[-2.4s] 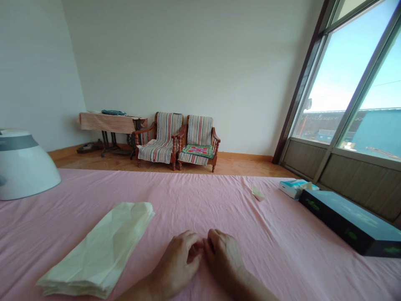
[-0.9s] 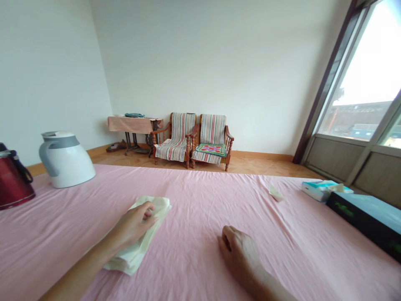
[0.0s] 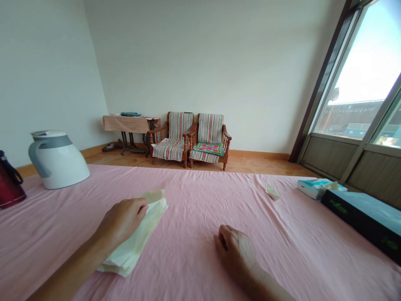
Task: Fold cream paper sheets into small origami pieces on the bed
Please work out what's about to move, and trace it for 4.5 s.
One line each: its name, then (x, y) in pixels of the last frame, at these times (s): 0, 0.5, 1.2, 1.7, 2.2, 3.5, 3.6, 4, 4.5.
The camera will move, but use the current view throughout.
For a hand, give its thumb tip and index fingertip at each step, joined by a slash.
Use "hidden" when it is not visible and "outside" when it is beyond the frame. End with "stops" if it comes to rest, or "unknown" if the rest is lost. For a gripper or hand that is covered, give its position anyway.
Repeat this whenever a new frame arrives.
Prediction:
creased cream paper sheet: (133, 231) (188, 217) (212, 232) (227, 211) (214, 237) (216, 244) (216, 240) (217, 229) (216, 230)
creased cream paper sheet: hidden hidden (190, 267) (190, 245) (125, 217) (128, 222) stops
left hand: (146, 207)/(141, 218) (198, 230)/(200, 241) (196, 244)/(198, 223) (182, 224)/(187, 204) (121, 203)/(125, 193) (204, 255)/(205, 260) (203, 248)/(205, 257) (202, 234)/(202, 234) (199, 238)/(205, 226)
right hand: (221, 236)/(221, 245) (221, 235)/(212, 226) (231, 226)/(228, 228) (235, 218)/(235, 219) (231, 225)/(233, 224) (232, 260)/(228, 260) (230, 257)/(228, 261) (229, 236)/(235, 252) (232, 239)/(236, 246)

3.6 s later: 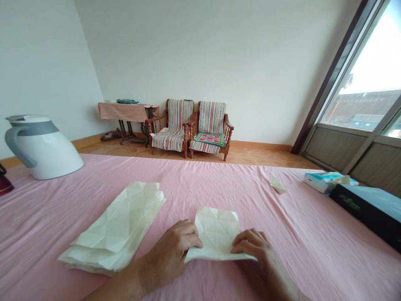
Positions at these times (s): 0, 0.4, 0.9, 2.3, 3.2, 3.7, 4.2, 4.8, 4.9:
creased cream paper sheet: (217, 241) (219, 227) (218, 229) (217, 224) (217, 229) (217, 228) (217, 228) (219, 247) (219, 248)
left hand: (203, 249)/(205, 258) (202, 232)/(202, 231) (199, 236)/(206, 223) (213, 247)/(219, 236) (205, 251)/(203, 252) (199, 245)/(195, 256) (198, 235)/(201, 247) (206, 231)/(201, 228) (204, 233)/(201, 229)
right hand: (232, 257)/(230, 261) (232, 234)/(237, 251) (234, 236)/(239, 244) (220, 258)/(214, 240) (241, 253)/(233, 252) (235, 255)/(225, 248) (236, 249)/(229, 233) (239, 231)/(234, 240) (237, 233)/(233, 240)

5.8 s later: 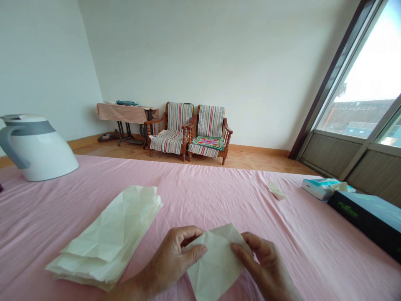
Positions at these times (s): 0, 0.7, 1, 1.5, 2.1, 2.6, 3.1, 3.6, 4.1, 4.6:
creased cream paper sheet: (217, 260) (216, 253) (224, 242) (216, 243) (217, 236) (216, 232) stops
left hand: (210, 247)/(211, 250) (207, 236)/(201, 249) (205, 235)/(205, 239) (198, 248)/(211, 244) (198, 247)/(205, 248) (196, 243)/(204, 217) (201, 252)/(215, 238) (201, 257)/(211, 241) (201, 256)/(211, 239) (203, 254)/(214, 238)
right hand: (233, 245)/(232, 258) (234, 241)/(232, 241) (242, 236)/(241, 236) (233, 260)/(224, 246) (229, 246)/(228, 258) (229, 238)/(233, 243) (226, 239)/(225, 239) (227, 232)/(225, 229) (228, 230)/(227, 226) (230, 230)/(229, 223)

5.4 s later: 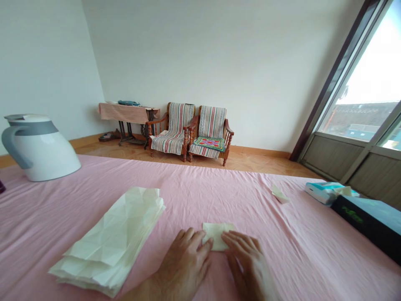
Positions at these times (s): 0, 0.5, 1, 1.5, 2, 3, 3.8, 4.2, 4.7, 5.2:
left hand: (210, 256)/(216, 243) (213, 281)/(217, 248) (205, 269)/(208, 253) (207, 271)/(209, 254) (206, 268)/(207, 252) (202, 253)/(206, 260) (206, 263)/(214, 253) (203, 262)/(213, 253) (207, 261)/(211, 257) (205, 261)/(207, 265)
right hand: (229, 249)/(219, 237) (217, 273)/(216, 250) (230, 265)/(232, 253) (210, 274)/(208, 250) (231, 263)/(233, 258) (237, 256)/(232, 245) (216, 271)/(212, 244) (221, 248)/(223, 225) (213, 273)/(212, 237) (217, 267)/(221, 243)

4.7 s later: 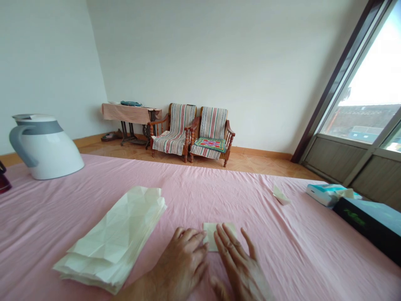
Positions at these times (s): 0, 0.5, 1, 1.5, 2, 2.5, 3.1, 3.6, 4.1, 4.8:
creased cream paper sheet: (214, 234) (218, 236) (216, 234) (215, 237) (212, 235) (215, 237) (220, 237) (218, 233) (220, 237) (221, 246)
left hand: (208, 260)/(212, 257) (207, 260)/(208, 265) (204, 260)/(208, 263) (201, 262)/(202, 268) (198, 258)/(200, 266) (198, 258)/(204, 261) (195, 259)/(208, 248) (199, 261)/(212, 254) (197, 252)/(208, 248) (211, 263)/(210, 262)
right hand: (214, 272)/(213, 237) (218, 267)/(222, 243) (222, 263)/(212, 240) (218, 246)/(218, 222) (211, 258)/(204, 232) (213, 250)/(214, 220) (229, 245)/(236, 224) (217, 280)/(210, 244) (231, 264)/(234, 242) (231, 264)/(229, 243)

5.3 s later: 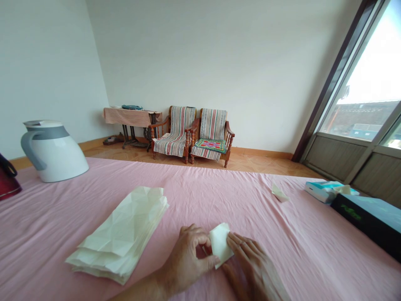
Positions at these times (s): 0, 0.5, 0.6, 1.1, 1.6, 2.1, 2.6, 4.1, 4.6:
creased cream paper sheet: (221, 242) (212, 232) (215, 238) (215, 249) (212, 246) (215, 243) (211, 241) stops
left hand: (217, 261)/(212, 261) (205, 243)/(206, 254) (213, 255)/(212, 266) (215, 279)/(204, 281) (209, 272)/(204, 284) (212, 276)/(212, 277) (213, 278)/(211, 283) (212, 279)/(217, 272) (212, 280)/(217, 271)
right hand: (228, 262)/(224, 240) (238, 253)/(235, 234) (236, 259)/(227, 245) (235, 267)/(226, 271) (228, 263)/(224, 266) (231, 248)/(227, 255) (226, 243)/(228, 251) (227, 242)/(228, 247) (228, 242)/(228, 247)

